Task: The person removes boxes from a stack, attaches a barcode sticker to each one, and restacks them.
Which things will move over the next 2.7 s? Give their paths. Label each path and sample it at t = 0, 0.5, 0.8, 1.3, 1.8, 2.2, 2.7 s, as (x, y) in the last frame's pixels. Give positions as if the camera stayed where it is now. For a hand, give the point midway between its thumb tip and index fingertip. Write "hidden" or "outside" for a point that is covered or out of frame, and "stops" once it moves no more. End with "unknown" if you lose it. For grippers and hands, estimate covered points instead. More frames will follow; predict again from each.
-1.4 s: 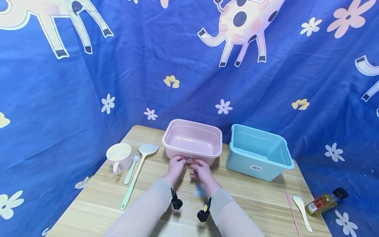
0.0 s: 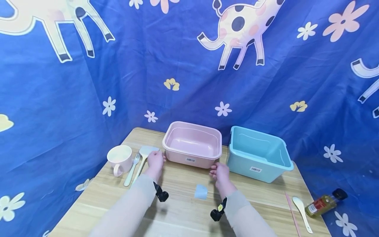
pink plastic box: (192, 144) (192, 144) (188, 145) (204, 122) (257, 118) (270, 127) (268, 135)
left hand: (152, 153) (153, 143) (149, 141) (160, 119) (213, 111) (230, 122) (229, 133)
right hand: (205, 164) (209, 155) (207, 152) (228, 132) (285, 129) (296, 140) (290, 149)

